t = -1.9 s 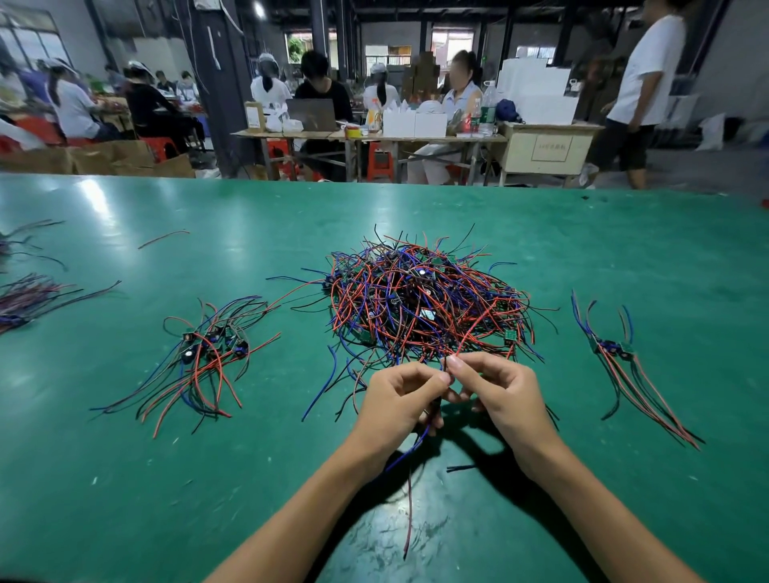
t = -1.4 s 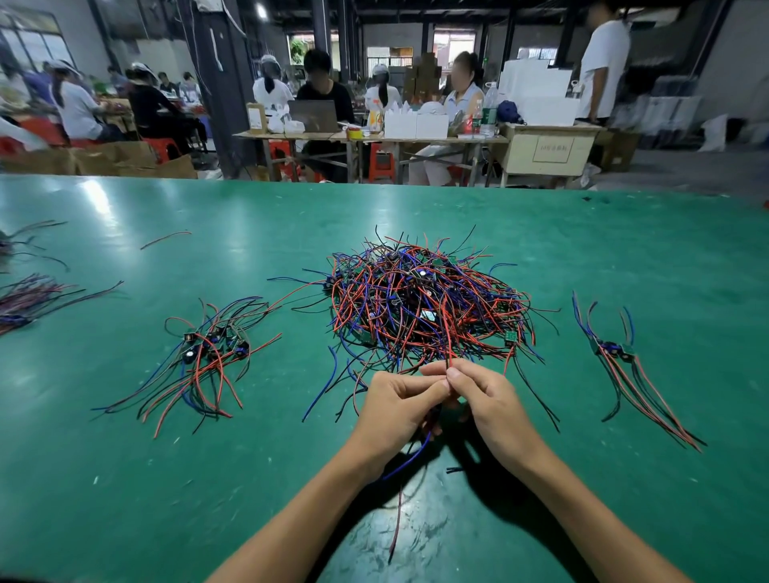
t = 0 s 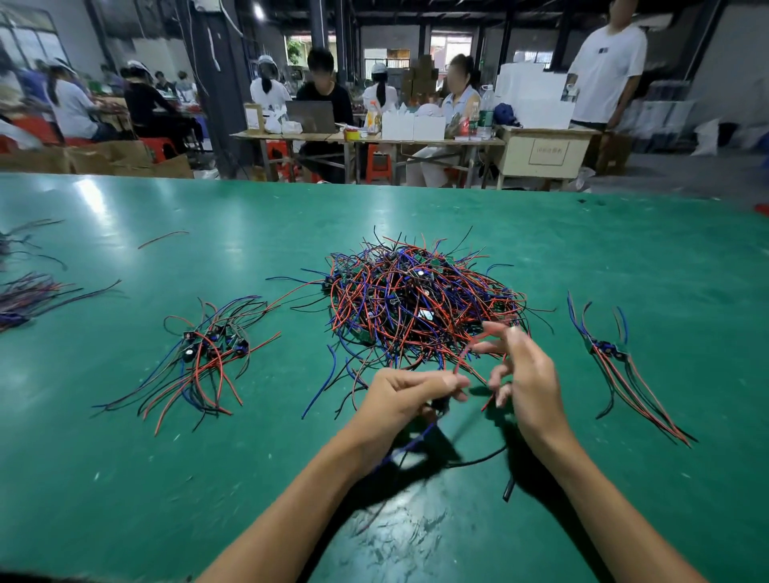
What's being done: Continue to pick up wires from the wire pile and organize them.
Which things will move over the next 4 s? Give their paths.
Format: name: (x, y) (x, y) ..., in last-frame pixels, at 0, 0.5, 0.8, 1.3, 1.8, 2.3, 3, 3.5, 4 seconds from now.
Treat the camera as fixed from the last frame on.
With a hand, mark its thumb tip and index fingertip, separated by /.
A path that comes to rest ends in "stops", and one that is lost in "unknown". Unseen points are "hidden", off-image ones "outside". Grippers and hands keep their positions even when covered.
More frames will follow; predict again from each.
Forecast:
small module with red, blue and black wires: (440, 403) (409, 354) (410, 352) (441, 356) (491, 362) (437, 397) (432, 405) stops
left hand: (456, 385)/(469, 387) (406, 339)/(414, 330) (407, 341)/(414, 334) (429, 356)/(436, 348) (421, 344)/(436, 349) (445, 380)/(452, 382) (448, 382)/(451, 390) (440, 378)/(451, 388) (445, 382)/(454, 397)
right hand: (506, 332)/(483, 328) (425, 380)/(429, 367) (422, 378)/(427, 360) (457, 343)/(447, 347) (497, 338)/(486, 342) (456, 358)/(452, 367) (461, 348)/(438, 362) (443, 370)/(421, 370) (458, 358)/(439, 365)

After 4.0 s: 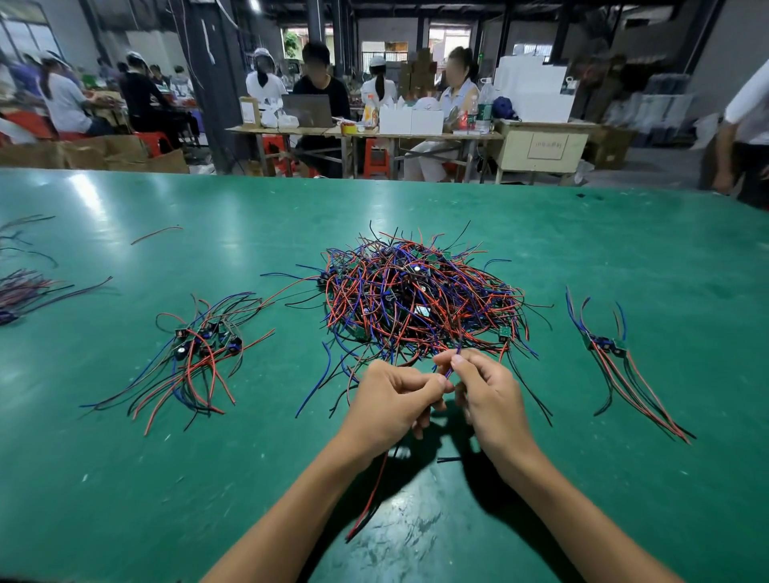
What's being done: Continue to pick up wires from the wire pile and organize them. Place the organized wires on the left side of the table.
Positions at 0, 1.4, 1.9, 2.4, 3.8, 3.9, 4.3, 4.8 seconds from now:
small module with red, blue and black wires: (428, 406) (463, 368) (465, 363) (458, 348) (595, 337) (603, 336) stops
left hand: (442, 380)/(450, 395) (442, 389)/(446, 374) (429, 371)/(433, 371) (413, 363)/(420, 350) (447, 392)/(445, 393) (446, 391)/(443, 394) (432, 370)/(439, 374) (400, 340)/(410, 343)
right hand: (455, 356)/(435, 363) (490, 329)/(472, 339) (505, 329)/(495, 326) (505, 332)/(490, 314) (547, 310)/(556, 315) (504, 328)/(525, 350) (496, 325)/(497, 331) (447, 354)/(446, 360)

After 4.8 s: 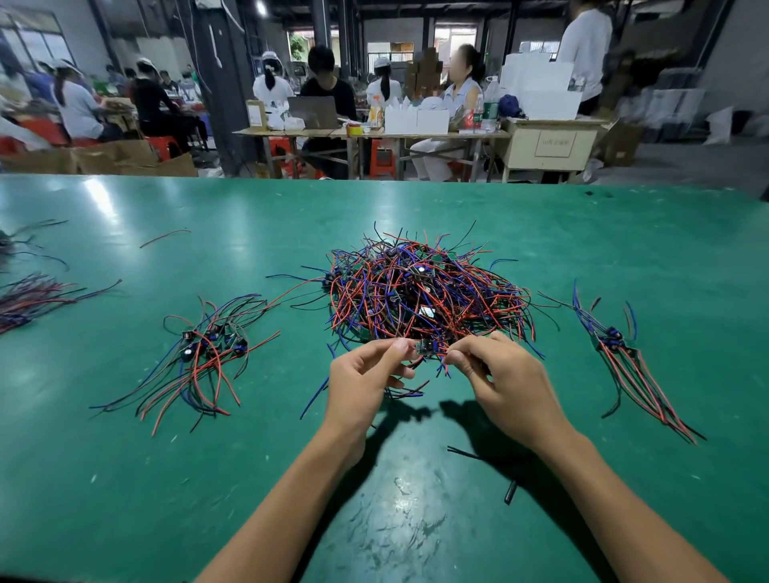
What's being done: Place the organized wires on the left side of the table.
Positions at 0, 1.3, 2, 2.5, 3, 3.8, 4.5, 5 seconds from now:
bunch of loose blue and black wires: hidden (325, 357) (346, 365) (311, 378) (332, 366) (331, 361) (329, 360) (303, 332)
left hand: (403, 341)/(413, 345) (336, 343)/(341, 335) (354, 374)/(361, 343) (405, 375)/(368, 377) (336, 358)/(329, 366) (347, 356)/(323, 357) (310, 377)/(330, 356) (294, 330)/(301, 325)
right hand: (451, 355)/(450, 361) (410, 390)/(420, 387) (466, 346)/(468, 363) (452, 348)/(448, 361) (475, 335)/(470, 346) (462, 337)/(462, 345) (468, 334)/(468, 343) (469, 332)/(469, 340)

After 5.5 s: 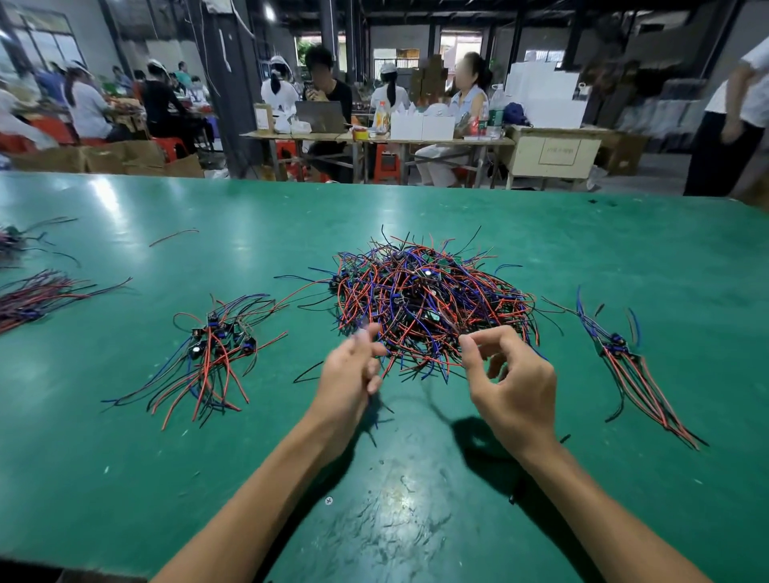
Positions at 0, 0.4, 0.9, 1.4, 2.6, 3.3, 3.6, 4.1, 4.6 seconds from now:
bunch of loose blue and black wires: (365, 355) (382, 387) (393, 393) (348, 378) (361, 384) (385, 383) (392, 390) (364, 351) (231, 378)
loose black wire: (514, 460) (514, 460) (514, 460) (514, 460) (481, 417) (444, 392) (438, 382) (366, 362) hidden
left hand: (362, 332)/(379, 329) (378, 345)/(394, 353) (367, 337)/(420, 365) (358, 350)/(349, 340) (372, 359)/(381, 347) (418, 391)/(412, 366) (431, 409)/(427, 380) (377, 349)/(389, 352) (270, 377)/(290, 337)
right hand: (465, 336)/(469, 347) (390, 404)/(403, 406) (464, 337)/(439, 339) (532, 501)/(489, 450) (472, 414)/(481, 424) (439, 375)/(431, 365) (446, 373)/(440, 365) (445, 368)/(442, 341) (459, 386)/(446, 362)

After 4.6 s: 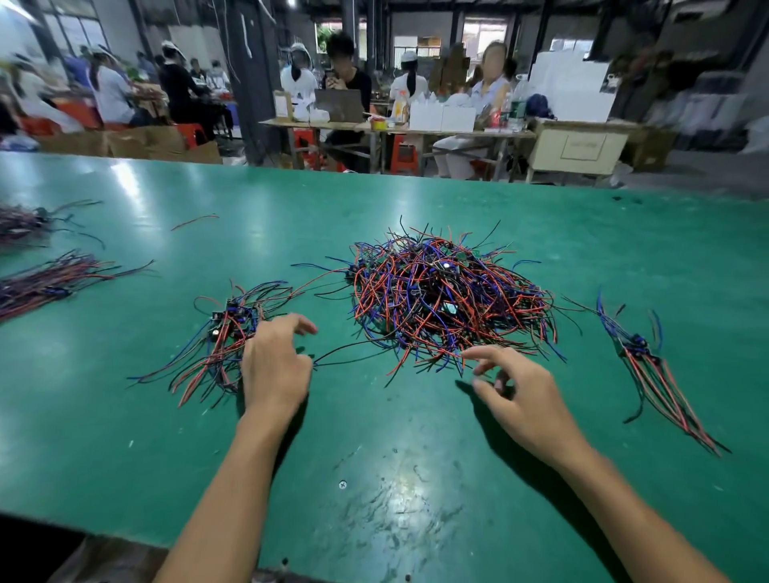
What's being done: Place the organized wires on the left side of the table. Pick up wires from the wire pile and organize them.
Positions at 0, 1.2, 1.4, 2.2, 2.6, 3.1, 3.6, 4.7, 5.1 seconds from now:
loose red wire: (398, 367) (398, 367) (398, 367) (395, 354) (448, 365) (368, 355) (297, 345) stops
small module with red and black wires: hidden hidden hidden hidden hidden hidden hidden (445, 367) (445, 346)
left hand: (287, 362)/(308, 324) (420, 361)/(427, 370) (360, 321)/(364, 325) (387, 347)/(384, 354) (446, 365)/(443, 369) (314, 306)/(319, 312) (386, 360)/(392, 324) (447, 387)/(439, 336) (425, 361)/(414, 333)
right hand: (474, 379)/(462, 355) (463, 359)/(464, 345) (460, 371)/(457, 359) (458, 380)/(448, 371) (459, 369)/(457, 343) (452, 363)/(454, 337) (458, 348)/(456, 344) (451, 338)/(434, 362) (459, 340)/(450, 332)

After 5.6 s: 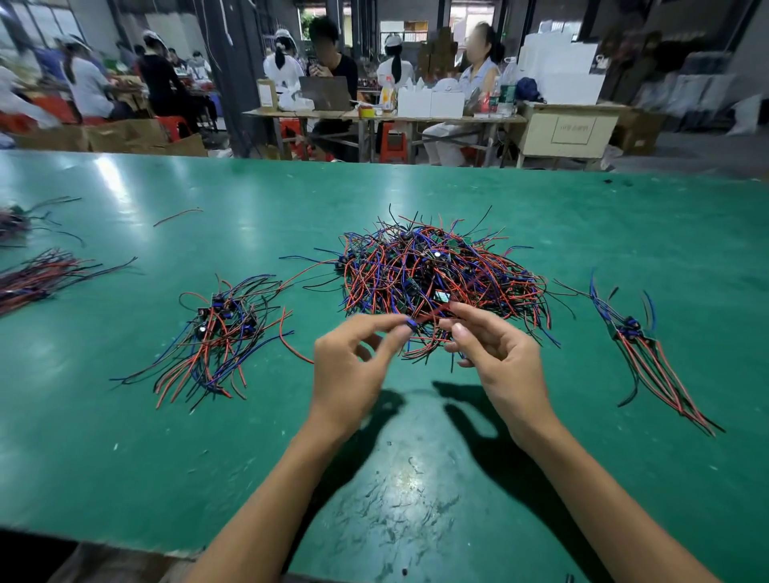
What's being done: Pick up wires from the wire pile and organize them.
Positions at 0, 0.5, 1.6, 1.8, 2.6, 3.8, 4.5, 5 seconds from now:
small module with red and black wires: (411, 325) (281, 356) (281, 356) (281, 356) (285, 366) (231, 342) stops
small module with red, blue and black wires: hidden hidden (449, 339) (460, 346) (489, 329) (473, 336) (456, 355) (437, 371)
left hand: (407, 327)/(408, 318) (340, 321)/(339, 300) (452, 342)/(442, 328) (459, 357)/(451, 337) (316, 327)/(291, 314) (288, 322)/(269, 333) (455, 389)/(454, 347) (447, 355)/(454, 341)
right hand: (455, 327)/(451, 306) (451, 345)/(454, 329) (454, 325)/(437, 338) (462, 321)/(451, 328) (519, 304)/(505, 303) (492, 325)/(487, 316) (470, 326)/(471, 316) (456, 329)/(443, 328)

